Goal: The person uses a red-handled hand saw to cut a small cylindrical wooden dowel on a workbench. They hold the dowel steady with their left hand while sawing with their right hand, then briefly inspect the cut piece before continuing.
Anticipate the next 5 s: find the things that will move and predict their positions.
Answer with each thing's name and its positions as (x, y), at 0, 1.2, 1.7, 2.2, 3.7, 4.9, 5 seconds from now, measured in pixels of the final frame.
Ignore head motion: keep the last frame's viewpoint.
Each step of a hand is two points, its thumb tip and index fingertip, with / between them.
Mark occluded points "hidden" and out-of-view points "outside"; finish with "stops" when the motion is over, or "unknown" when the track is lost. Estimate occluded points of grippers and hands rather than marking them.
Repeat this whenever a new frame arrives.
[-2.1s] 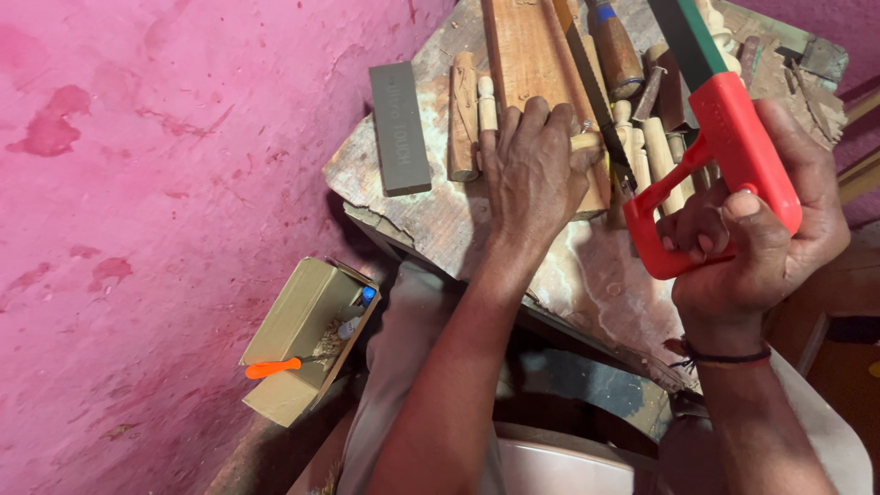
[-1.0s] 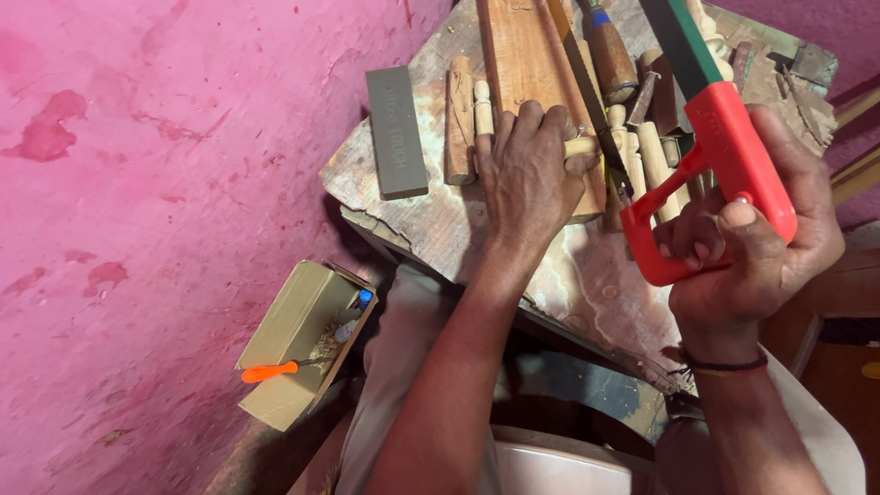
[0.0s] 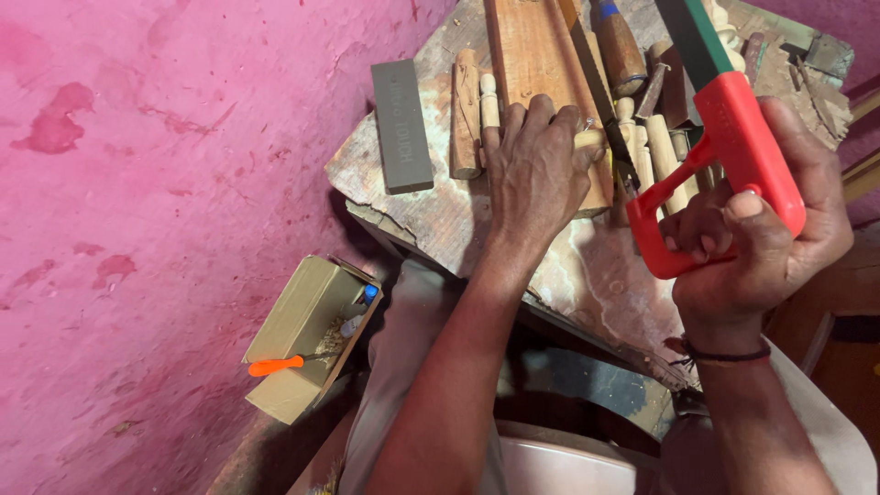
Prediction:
red-handled hacksaw with green frame: (727, 100) (725, 112) (728, 108) (729, 107) (731, 107) (729, 111) (702, 120)
right hand: (748, 193)/(769, 120) (743, 213)/(773, 128) (749, 203)/(775, 128) (747, 206)/(774, 130) (749, 201)/(770, 123) (739, 209)/(774, 124) (713, 215)/(748, 141)

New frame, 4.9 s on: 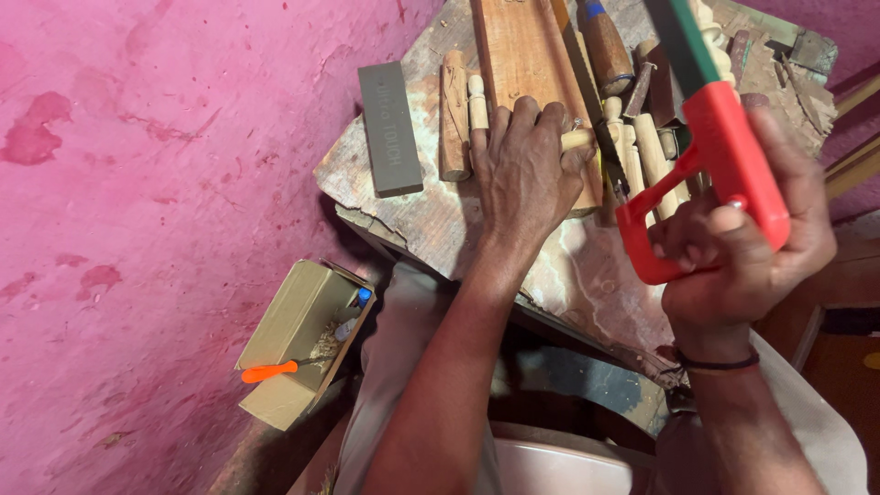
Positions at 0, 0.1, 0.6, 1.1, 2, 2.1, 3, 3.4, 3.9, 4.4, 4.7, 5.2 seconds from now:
red-handled hacksaw with green frame: (715, 110) (689, 119) (743, 106) (704, 116) (721, 115) (727, 112) (724, 104) (720, 102) (716, 99) (708, 101) (716, 114) (716, 108)
right hand: (726, 207)/(759, 122) (701, 214)/(734, 139) (765, 203)/(771, 123) (719, 214)/(752, 135) (749, 214)/(770, 131) (753, 214)/(776, 129) (750, 206)/(767, 121) (741, 196)/(761, 124) (731, 200)/(756, 122) (725, 202)/(752, 119) (738, 207)/(760, 130) (739, 205)/(763, 124)

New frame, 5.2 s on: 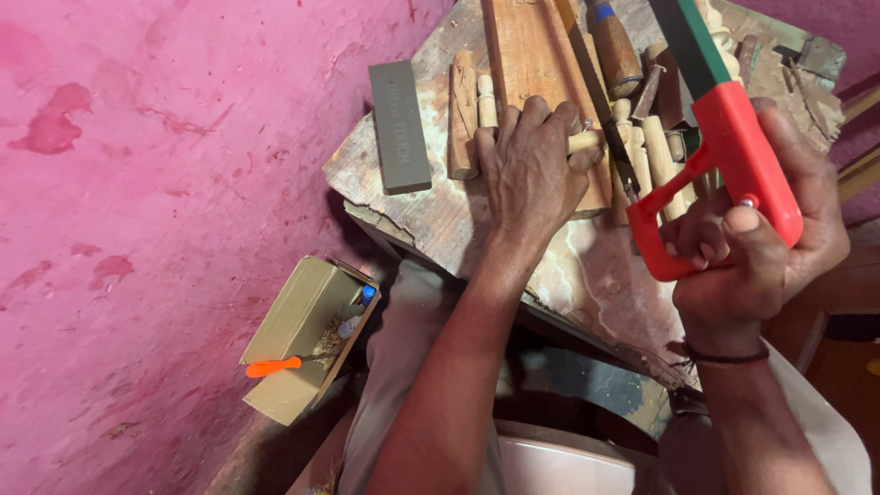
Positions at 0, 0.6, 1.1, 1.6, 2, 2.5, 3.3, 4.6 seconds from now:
red-handled hacksaw with green frame: (725, 110) (718, 99) (720, 108) (728, 120) (728, 126) (721, 111) (723, 111) (834, 110)
left hand: (593, 155)/(569, 107) (596, 151)/(573, 108) (601, 152)/(567, 117) (590, 158)/(566, 112) (590, 158)/(567, 109) (591, 159)/(571, 115) (593, 155)/(570, 102) (593, 161)/(578, 123)
right hand: (747, 207)/(771, 127) (734, 198)/(759, 122) (733, 205)/(764, 122) (743, 221)/(776, 131) (746, 222)/(774, 141) (734, 211)/(762, 128) (738, 207)/(764, 128) (879, 207)/(854, 131)

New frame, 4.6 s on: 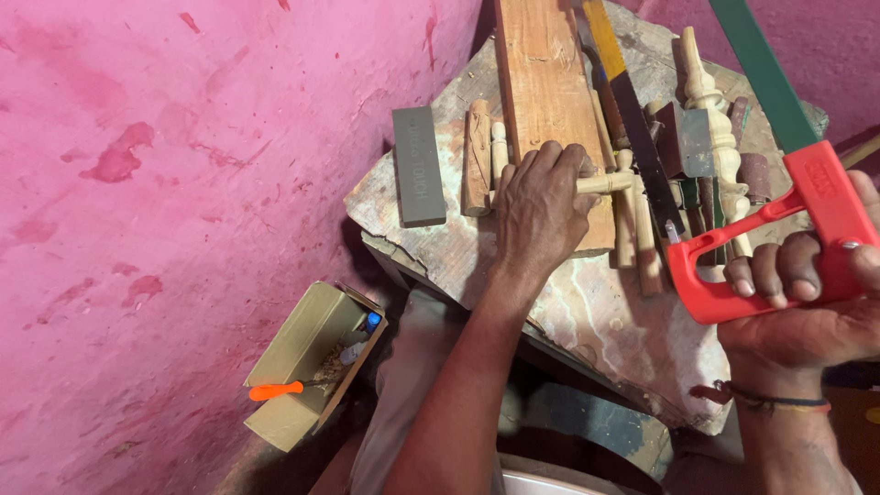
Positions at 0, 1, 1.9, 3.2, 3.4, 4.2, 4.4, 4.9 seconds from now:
red-handled hacksaw with green frame: (818, 169) (765, 211) (733, 223) stops
right hand: (864, 260)/(838, 189) (819, 250)/(790, 270) (746, 249)/(747, 232) (784, 249)/(780, 242) (784, 249)/(779, 242) (761, 241)/(762, 236) (776, 240)/(776, 235) (762, 225)/(766, 217)

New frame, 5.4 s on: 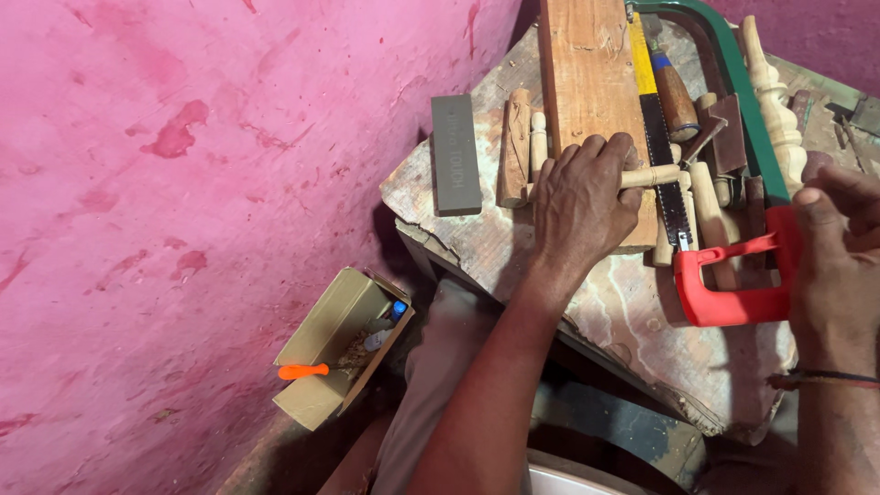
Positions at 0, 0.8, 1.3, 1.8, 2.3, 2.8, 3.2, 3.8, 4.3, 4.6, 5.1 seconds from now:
red-handled hacksaw with green frame: (784, 224) (777, 224) (774, 226) (776, 225) (783, 223) (807, 207) (837, 192) (873, 144) (827, 165) (820, 172) (781, 179)
right hand: (806, 194)/(828, 170) (771, 228)/(821, 235) (755, 244)/(806, 243) (750, 257)/(817, 238) (764, 262)/(802, 264) (797, 252)/(806, 255) (818, 227)/(808, 239) (873, 213)/(864, 194) (829, 237)/(838, 184) (826, 264)/(854, 189) (790, 268)/(814, 194)

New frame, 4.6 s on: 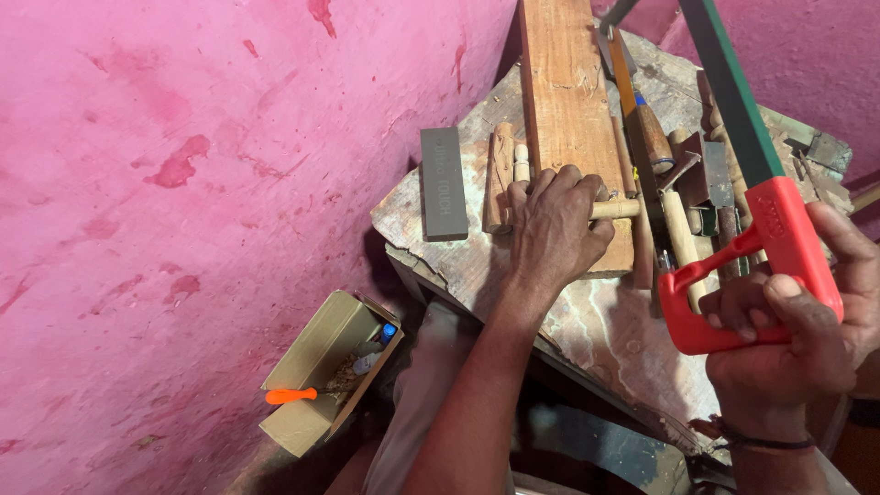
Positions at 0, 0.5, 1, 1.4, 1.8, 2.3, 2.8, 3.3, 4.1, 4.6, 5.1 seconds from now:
red-handled hacksaw with green frame: (777, 203) (742, 210) (736, 211) (735, 211) (743, 210) (734, 211) (731, 212) (721, 215) (728, 217) stops
right hand: (786, 288)/(808, 219) (754, 292)/(773, 224) (746, 295)/(771, 218) (749, 295)/(767, 226) (756, 292)/(767, 224) (749, 296)/(760, 227) (745, 293)/(759, 224) (730, 287)/(740, 209) (753, 296)/(751, 210) (755, 298)/(749, 215) (756, 303)/(753, 220)

